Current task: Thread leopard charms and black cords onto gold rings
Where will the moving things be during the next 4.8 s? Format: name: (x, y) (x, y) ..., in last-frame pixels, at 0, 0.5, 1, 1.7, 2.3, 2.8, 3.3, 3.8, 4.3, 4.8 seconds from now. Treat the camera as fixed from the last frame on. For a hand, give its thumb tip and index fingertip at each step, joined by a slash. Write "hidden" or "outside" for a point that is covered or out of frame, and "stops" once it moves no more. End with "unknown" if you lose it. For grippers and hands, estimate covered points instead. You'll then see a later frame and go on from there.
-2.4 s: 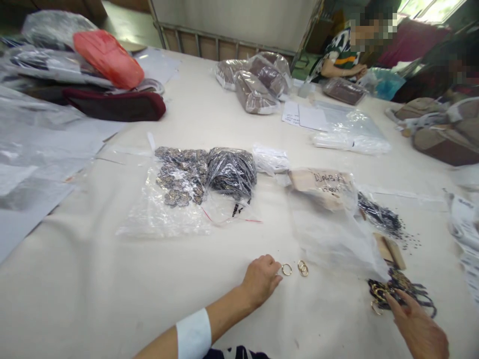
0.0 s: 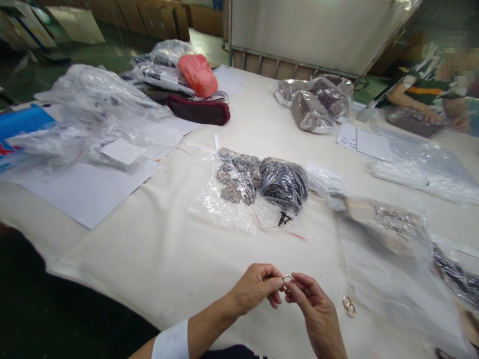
gold ring: (288, 283) (284, 282) (286, 270) (292, 257) (294, 267) (283, 263) (274, 270) (271, 277) (270, 280) (268, 276)
black braided cord: hidden hidden hidden (285, 220) (279, 219) (279, 246) (268, 288) (252, 285) (249, 288) (249, 283)
left hand: (286, 281)/(283, 287) (283, 279)/(281, 284) (274, 248)/(276, 251) (276, 226)/(280, 226) (275, 228)/(277, 228) (272, 245)/(274, 242) (264, 257)/(267, 259) (271, 261)/(270, 260) (270, 268)/(269, 268) (266, 265)/(265, 266)
right hand: (290, 285)/(291, 277) (289, 293)/(290, 278) (291, 277)/(290, 266) (297, 260)/(296, 253) (301, 268)/(298, 262) (290, 263)/(287, 259) (273, 279)/(273, 266) (273, 282)/(271, 273) (273, 281)/(269, 277) (269, 275)/(266, 272)

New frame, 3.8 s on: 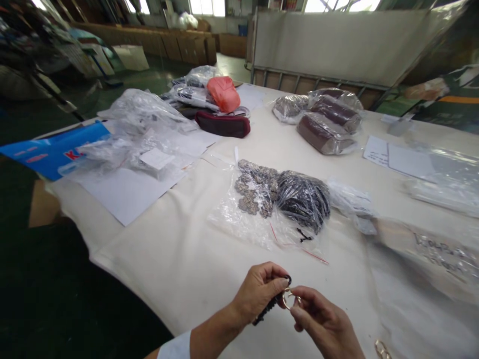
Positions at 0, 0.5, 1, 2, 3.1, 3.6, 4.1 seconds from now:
gold ring: (290, 299) (289, 302) (286, 297) hidden hidden (279, 293) (268, 297)
black braided cord: (269, 304) (267, 307) (266, 302) hidden hidden (269, 296) (250, 306)
leopard print charm: hidden hidden hidden hidden (242, 238) (271, 282) (247, 288)
left hand: (291, 281)/(289, 280) (289, 288)/(288, 289) (285, 285)/(284, 286) (250, 216)/(254, 212) (237, 242)/(241, 241) (268, 282)/(265, 275) (248, 285)/(255, 281)
right hand: (293, 305)/(290, 295) (293, 304)/(288, 298) (288, 297)/(284, 293) unknown

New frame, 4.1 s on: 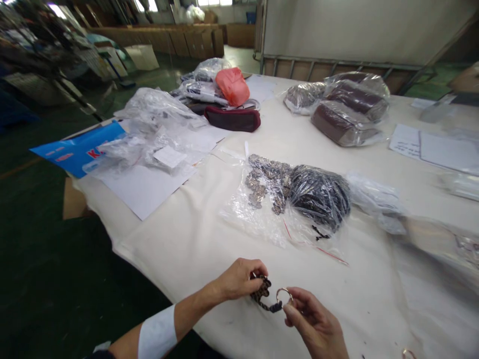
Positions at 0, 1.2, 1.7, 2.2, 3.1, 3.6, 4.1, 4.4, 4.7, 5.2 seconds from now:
gold ring: (284, 297) (281, 307) (358, 349) outside hidden hidden hidden hidden hidden hidden
black braided cord: (265, 305) (275, 308) (312, 311) outside hidden hidden hidden hidden hidden hidden
leopard print charm: (261, 286) (266, 296) (328, 332) outside hidden hidden hidden hidden hidden hidden
gold ring: (411, 358) (411, 358) (411, 358) (411, 358) (333, 336) (329, 328) (322, 324) (320, 323) (316, 316) (314, 323)
left hand: (262, 283)/(269, 279) (277, 298)/(289, 302) (301, 325)/(306, 308) (313, 314)/(310, 312) (347, 341)/(352, 345) (330, 329)/(334, 331) (321, 319)/(329, 321) (325, 322)/(322, 336) (319, 310)/(320, 320) (313, 317)/(316, 324)
right hand: (287, 303)/(286, 294) (282, 313)/(279, 304) outside/(375, 354) outside (360, 346)/(348, 356) (341, 332)/(332, 342) (334, 317)/(320, 330) (325, 320)/(318, 305) (324, 318)/(320, 313) (323, 314)/(318, 332)

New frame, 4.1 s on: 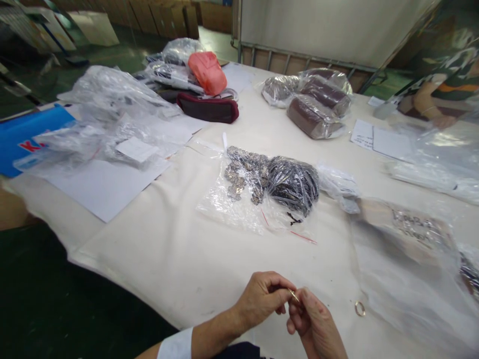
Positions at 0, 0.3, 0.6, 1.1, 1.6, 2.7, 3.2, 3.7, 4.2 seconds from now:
gold ring: (293, 296) (292, 296) (289, 291) (287, 297) (287, 286) (295, 284) (299, 283) (295, 278) (289, 285)
black braided cord: hidden hidden hidden hidden hidden (285, 245) (273, 253) (292, 272) (286, 279)
left hand: (291, 292)/(298, 293) (294, 294)/(292, 307) (289, 286)/(291, 293) (285, 292)/(287, 298) (283, 268)/(288, 269) (276, 255)/(281, 254) (289, 260)/(291, 260) (295, 277)/(294, 277) (286, 281)/(289, 280)
right hand: (301, 289)/(291, 302) (294, 293)/(289, 281) (294, 291)/(291, 287) (293, 288)/(289, 304) (294, 277)/(289, 293) (310, 277)/(300, 293) (307, 279)/(301, 293) (298, 282)/(297, 292) (292, 285)/(289, 301)

